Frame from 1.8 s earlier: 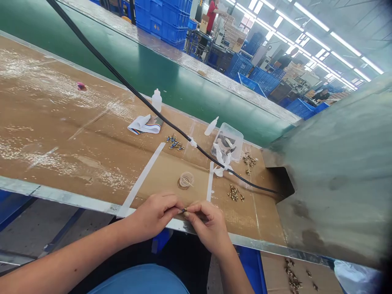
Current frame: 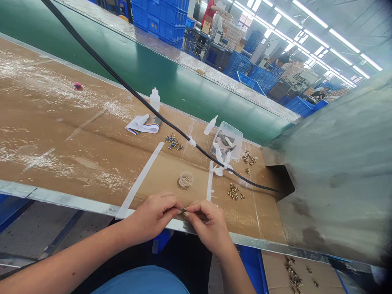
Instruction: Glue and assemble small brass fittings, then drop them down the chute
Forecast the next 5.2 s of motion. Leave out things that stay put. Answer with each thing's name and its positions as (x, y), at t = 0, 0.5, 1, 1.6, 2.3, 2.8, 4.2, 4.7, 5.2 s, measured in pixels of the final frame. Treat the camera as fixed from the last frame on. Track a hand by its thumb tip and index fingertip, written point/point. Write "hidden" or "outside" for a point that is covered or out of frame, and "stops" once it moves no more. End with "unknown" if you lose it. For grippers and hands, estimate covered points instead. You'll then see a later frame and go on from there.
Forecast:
right hand: (188, 214)/(185, 215) (188, 214)/(186, 215) (188, 213)/(186, 214) (189, 213)/(187, 214) (193, 221)/(186, 217) stops

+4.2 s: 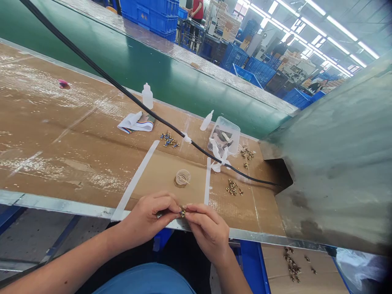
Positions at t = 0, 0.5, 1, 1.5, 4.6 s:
left hand: (177, 211)/(179, 217) (178, 211)/(180, 216) (177, 212)/(180, 216) (175, 214)/(181, 217) (164, 162)/(163, 159)

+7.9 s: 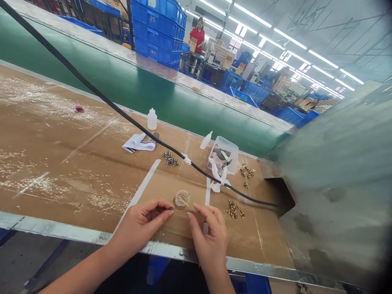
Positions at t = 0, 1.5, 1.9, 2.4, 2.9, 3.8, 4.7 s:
wooden toothpick: (184, 211) (181, 211) (181, 214) (190, 205) (188, 202) (184, 210) (186, 200)
right hand: (194, 215)/(194, 207) (194, 214)/(190, 216) (192, 220)/(188, 223) (203, 209)/(199, 212) (196, 203)/(194, 205) (200, 213)/(196, 216) (235, 211)/(230, 208)

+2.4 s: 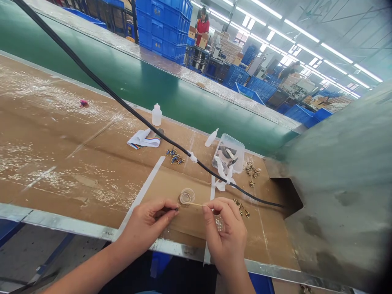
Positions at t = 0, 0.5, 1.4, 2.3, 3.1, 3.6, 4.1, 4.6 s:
small blue-tipped valve stem: (177, 209) (177, 210) (177, 209) (177, 208) (183, 222) stops
small brass fitting: hidden hidden hidden (236, 207) (200, 219) (188, 223) stops
left hand: (176, 211)/(179, 210) (176, 212)/(179, 210) (176, 211)/(179, 210) (176, 213)/(175, 206) (180, 222)/(183, 224) (180, 223)/(185, 225) (180, 221)/(187, 224) (178, 220)/(184, 224)
right hand: (209, 209)/(205, 211) (201, 202)/(199, 204) (206, 212)/(202, 216) (240, 211)/(235, 207) (203, 220)/(202, 219) (191, 226)/(190, 227) (191, 224)/(189, 226) (189, 225)/(187, 229)

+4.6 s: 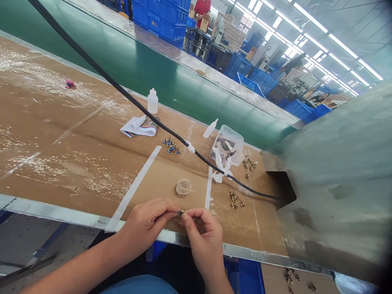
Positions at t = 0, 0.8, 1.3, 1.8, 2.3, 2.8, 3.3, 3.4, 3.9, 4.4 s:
small brass fitting: (182, 212) (181, 218) stops
left hand: (173, 210)/(180, 214) (172, 216)/(178, 223) (172, 217)/(177, 223) (173, 217)/(178, 222) (173, 218)/(177, 224) (173, 217)/(177, 224) (173, 218)/(176, 225) (173, 218)/(177, 225) (175, 214)/(180, 215) (173, 215)/(179, 221)

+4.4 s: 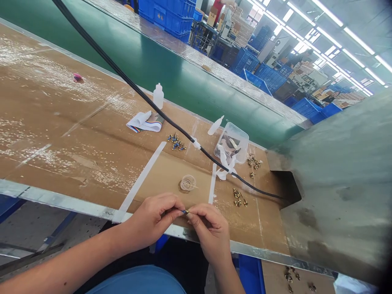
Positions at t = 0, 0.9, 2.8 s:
left hand: (178, 210)/(183, 215) (181, 210)/(186, 214) (172, 144)/(175, 140)

